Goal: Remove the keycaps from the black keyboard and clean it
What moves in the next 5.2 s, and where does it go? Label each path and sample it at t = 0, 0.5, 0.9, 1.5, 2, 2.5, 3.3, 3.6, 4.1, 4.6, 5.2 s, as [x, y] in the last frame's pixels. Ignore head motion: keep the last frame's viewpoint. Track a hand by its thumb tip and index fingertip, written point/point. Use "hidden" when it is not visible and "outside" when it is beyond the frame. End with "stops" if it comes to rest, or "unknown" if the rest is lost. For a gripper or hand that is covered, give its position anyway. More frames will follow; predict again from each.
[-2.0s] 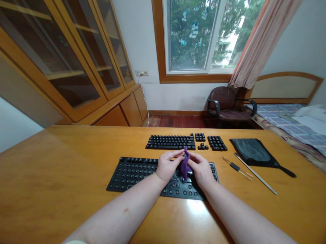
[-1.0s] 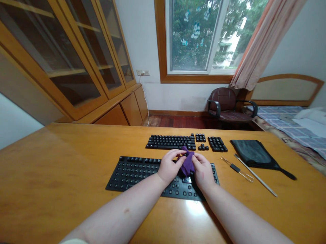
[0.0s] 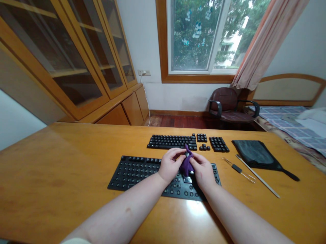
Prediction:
purple cleaning cloth: [187, 165] [188, 166] [186, 166] [188, 168] [189, 166] [190, 166] [190, 165] [190, 165] [188, 165] [188, 165] [188, 175]
black keycap: [187, 155] [187, 155] [188, 155] hidden hidden hidden hidden [185, 155] [181, 151] [182, 151] [179, 149]
left hand: [184, 156]/[186, 151] [185, 156]/[186, 153] [185, 157]/[187, 154] [186, 160]/[191, 157] [185, 159]/[190, 155] [185, 159]/[190, 155] [186, 160]/[191, 156] [183, 157]/[186, 151] [180, 154]/[183, 149] [182, 154]/[181, 144] [178, 149]/[180, 146]
right hand: [188, 158]/[187, 152] [190, 157]/[187, 154] [187, 158]/[186, 154] [187, 159]/[186, 155] [190, 156]/[187, 154] [191, 155]/[187, 153] [192, 154]/[189, 153] [194, 154]/[190, 153] [193, 156]/[189, 155] [192, 156]/[189, 155] [188, 164]/[190, 168]

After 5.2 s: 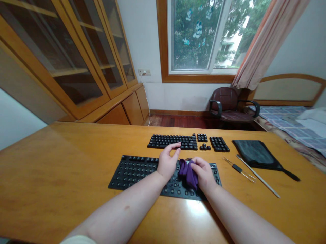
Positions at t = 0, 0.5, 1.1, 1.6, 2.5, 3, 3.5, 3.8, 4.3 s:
purple cleaning cloth: [188, 174] [185, 184] [184, 183] [183, 183] [184, 183] [183, 182] [183, 182] [183, 183] [184, 180]
black keycap: [179, 148] [177, 158] hidden hidden hidden hidden [176, 162] stops
left hand: [179, 149]/[180, 145] [176, 160]/[183, 155] [177, 158]/[180, 154] [176, 163]/[180, 158] [176, 162]/[180, 160] [181, 163]/[181, 161] [178, 149]/[178, 147] [183, 134]/[183, 133] [193, 134]/[194, 134]
right hand: [189, 163]/[190, 168] [186, 176]/[190, 181] [184, 173]/[189, 178] [184, 173]/[189, 177] [184, 172]/[188, 177] stops

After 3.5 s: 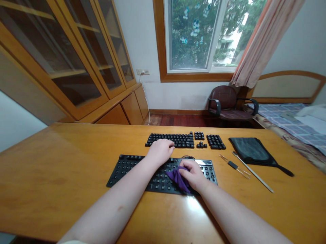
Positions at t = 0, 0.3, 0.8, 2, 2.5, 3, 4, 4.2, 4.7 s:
purple cleaning cloth: [179, 179] [179, 179] [180, 177] [180, 164] stops
black keycap: [191, 133] [191, 133] [190, 131] [178, 149] [181, 153] stops
left hand: [174, 147]/[175, 145] [179, 132]/[180, 131] [190, 132]/[191, 132] [176, 151]/[178, 146] [177, 156]/[180, 152] [180, 156]/[184, 153] [181, 158]/[180, 155] [180, 157]/[179, 153] [178, 154]/[181, 151]
right hand: [180, 169]/[182, 174] [180, 169]/[183, 174] [181, 168]/[183, 172] [187, 155]/[184, 155] [185, 156]/[181, 152] [182, 158]/[180, 155] [184, 155]/[182, 154] [184, 155]/[181, 153] [182, 157]/[181, 151]

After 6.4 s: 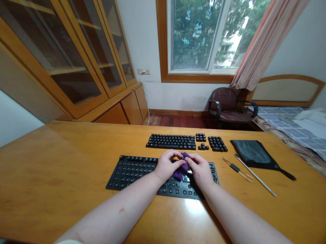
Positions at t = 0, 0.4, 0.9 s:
left hand: [184, 161]/[182, 158] [180, 157]/[183, 153] [181, 157]/[183, 151]

